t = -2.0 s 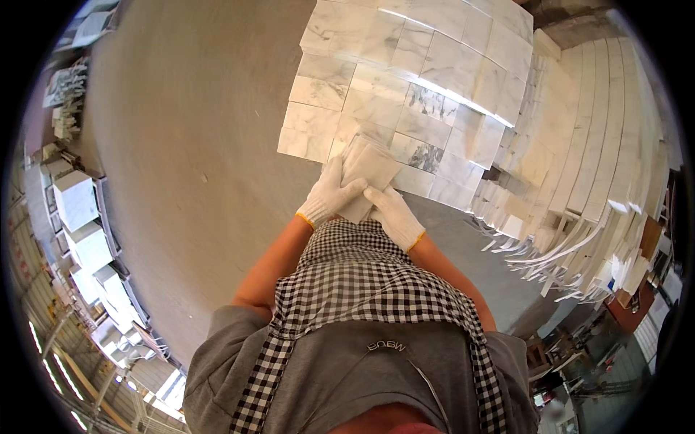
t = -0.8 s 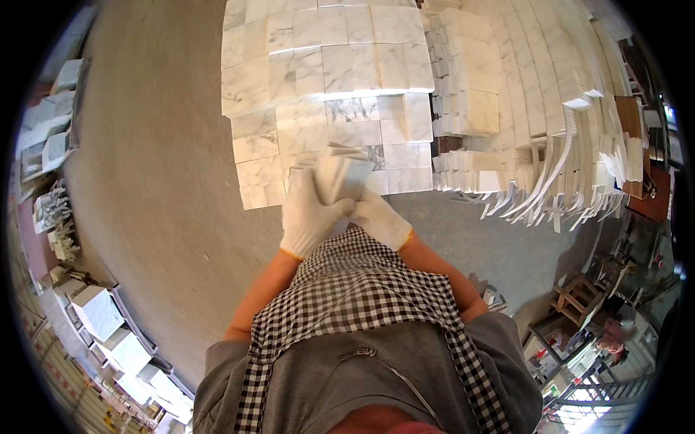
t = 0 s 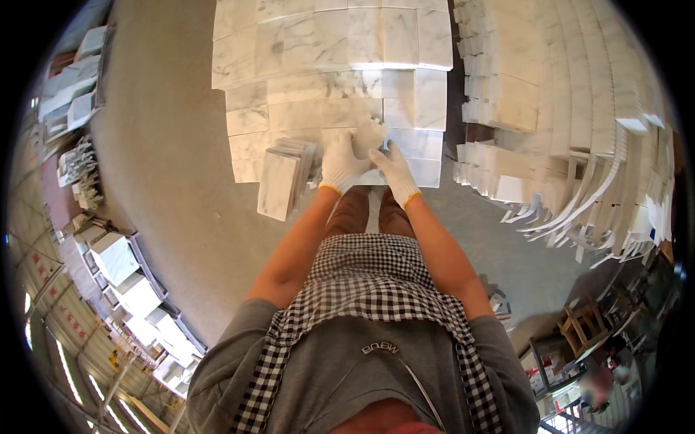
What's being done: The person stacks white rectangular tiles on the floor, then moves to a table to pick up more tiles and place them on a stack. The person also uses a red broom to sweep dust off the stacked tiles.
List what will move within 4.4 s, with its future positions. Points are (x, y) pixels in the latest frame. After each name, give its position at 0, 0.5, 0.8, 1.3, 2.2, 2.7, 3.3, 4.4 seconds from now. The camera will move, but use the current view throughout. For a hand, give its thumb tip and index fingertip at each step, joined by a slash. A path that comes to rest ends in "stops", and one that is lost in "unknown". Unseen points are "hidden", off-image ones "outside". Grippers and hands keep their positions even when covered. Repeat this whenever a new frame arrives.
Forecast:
bundle of white marble tiles: (371, 141) (374, 146) (376, 154) (392, 161) (388, 174) (419, 138) (425, 103) (428, 105)
left hand: (374, 158)/(350, 137) (360, 158)/(353, 148) (353, 152)/(339, 142) (351, 149)/(348, 141) (393, 159)/(392, 138) (415, 111)/(421, 108) (434, 95)/(412, 87) (429, 92)/(426, 97)
right hand: (372, 152)/(389, 144) (366, 148)/(378, 137) (371, 151)/(385, 141) (384, 161)/(397, 158) (379, 191)/(401, 163) (402, 161)/(444, 135) (419, 113)/(449, 101) (471, 126)/(446, 122)

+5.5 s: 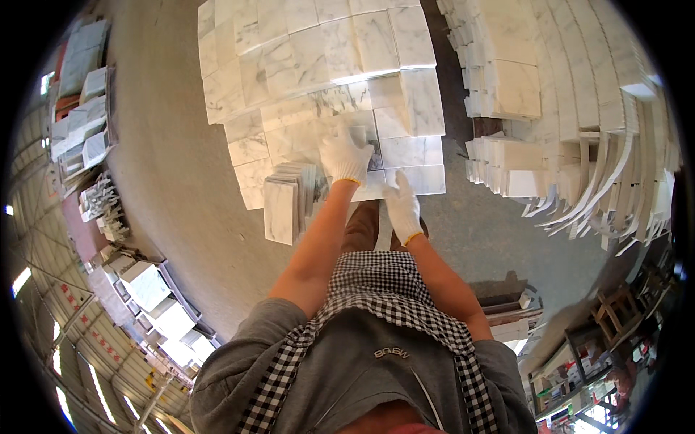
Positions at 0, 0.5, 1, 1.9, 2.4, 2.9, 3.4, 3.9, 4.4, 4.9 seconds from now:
bundle of white marble tiles: (350, 146) (403, 101) (416, 102) (422, 99) (426, 100) (428, 99) (422, 101) stops
bundle of white marble tiles: hidden (348, 157) (348, 157) (348, 157) (348, 157) (348, 157) (350, 148) (345, 148) (376, 113) (384, 102)
left hand: (370, 149)/(342, 129) (431, 108)/(393, 82) (422, 111)/(394, 98) (419, 109)/(401, 99) (424, 91)/(406, 81) (429, 88)/(404, 80) (368, 153)/(331, 137) (365, 157)/(331, 144) (399, 122)/(363, 111) (398, 105)/(369, 100)
right hand: (384, 186)/(400, 172) (421, 154)/(412, 156) (435, 138)/(426, 141) (447, 114)/(456, 104) (437, 72)/(425, 76) (432, 84)/(432, 77) (388, 161)/(390, 150) (363, 188)/(366, 179) (399, 170)/(398, 166) (393, 148)/(390, 140)

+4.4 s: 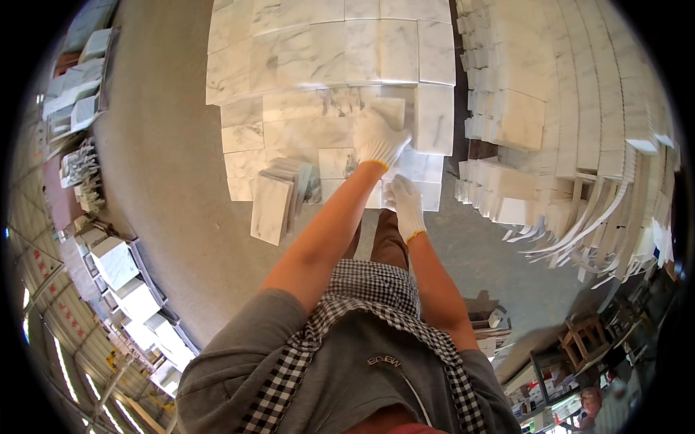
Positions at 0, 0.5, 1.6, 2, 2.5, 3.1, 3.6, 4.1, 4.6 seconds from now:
bundle of white marble tiles: (270, 207) (270, 207) (270, 207) (277, 196) (277, 199) (320, 197) (370, 186) stops
left hand: (405, 134)/(371, 117) (407, 116)/(378, 106) (263, 187)/(247, 170) (278, 205)/(275, 197) (277, 207)/(279, 204) (330, 218)/(306, 203) (366, 197)/(362, 174) (370, 196)/(364, 165) (359, 197)/(356, 173)
right hand: (396, 182)/(394, 177) (394, 158)/(392, 150) (324, 214)/(322, 203) (287, 216)/(296, 196) (284, 215)/(300, 199) (333, 217)/(329, 198) (402, 181)/(404, 164) (410, 178)/(394, 161) (443, 175)/(441, 164)

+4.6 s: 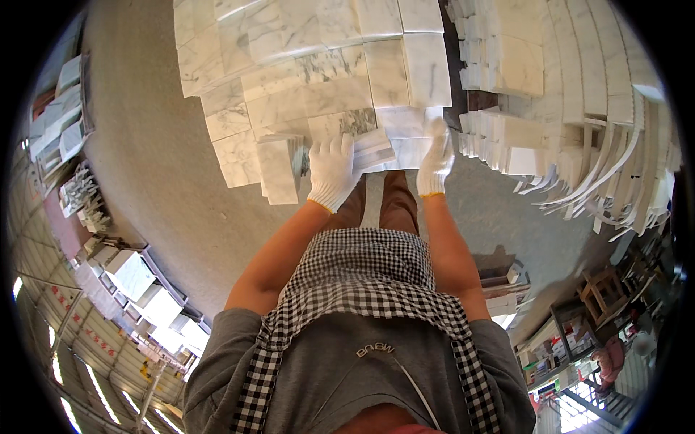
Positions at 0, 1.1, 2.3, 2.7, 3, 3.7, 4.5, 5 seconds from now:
bundle of white marble tiles: (365, 151) (387, 72) (388, 72) (388, 70) (391, 72) (394, 71) (391, 70) (388, 70)
thin set of white marble tiles: hidden hidden hidden hidden hidden hidden (385, 66) (353, 83)
left hand: (358, 162)/(350, 138) (385, 73)/(384, 75) (386, 76)/(375, 81) (394, 74)/(374, 74) (395, 79)/(371, 73) (390, 65)/(369, 57) (364, 87)/(359, 82) (287, 154)/(263, 137)
right hand: (444, 128)/(440, 117) (430, 116)/(447, 108) (385, 115)/(385, 103) (390, 113)/(391, 103) (424, 119)/(424, 115) (433, 72)/(454, 61) (376, 89)/(416, 58) (346, 112)/(378, 74)

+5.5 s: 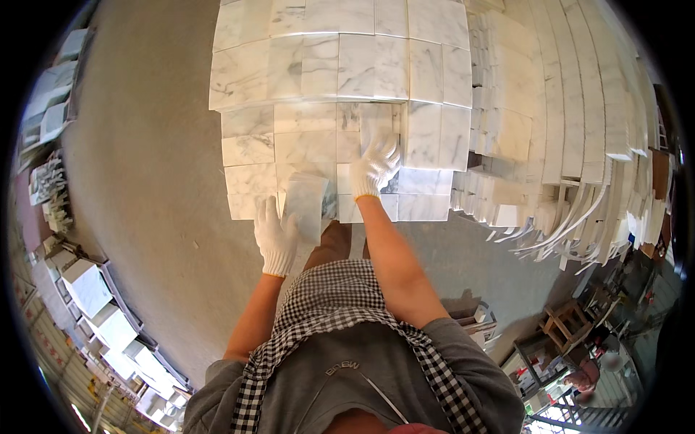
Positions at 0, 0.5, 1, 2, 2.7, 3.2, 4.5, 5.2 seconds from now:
bundle of white marble tiles: (304, 207) (306, 203) (307, 206) (314, 205) (382, 198) (376, 201) (374, 194) (380, 135)
left hand: (294, 218)/(271, 198) (321, 222)/(279, 192) (313, 211)/(290, 201) (321, 217)/(294, 211) (379, 212)/(376, 189) (370, 218)/(335, 181) (371, 210)/(356, 189) (377, 141)/(374, 138)
right hand: (354, 150)/(377, 130) (366, 143)/(363, 121) (320, 218)/(322, 205) (322, 221)/(314, 212) (430, 193)/(416, 176) (426, 188)/(403, 170) (426, 118)/(460, 101) (423, 119)/(454, 102)

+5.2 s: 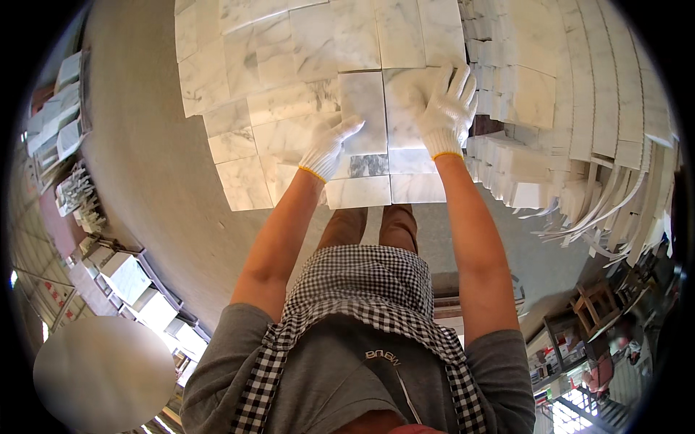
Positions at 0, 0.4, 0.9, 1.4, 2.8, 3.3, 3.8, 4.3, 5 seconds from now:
bundle of white marble tiles: (294, 198) (294, 198) (294, 198) (294, 198) (297, 195) (318, 126) (327, 114) stops
left hand: (359, 119)/(360, 114) (367, 115)/(360, 122) (368, 116)/(344, 123) (353, 117)/(340, 123) (315, 199)/(295, 203) (339, 131)/(323, 126) (341, 120)/(313, 119) (333, 156)/(313, 136) (336, 149)/(323, 142)

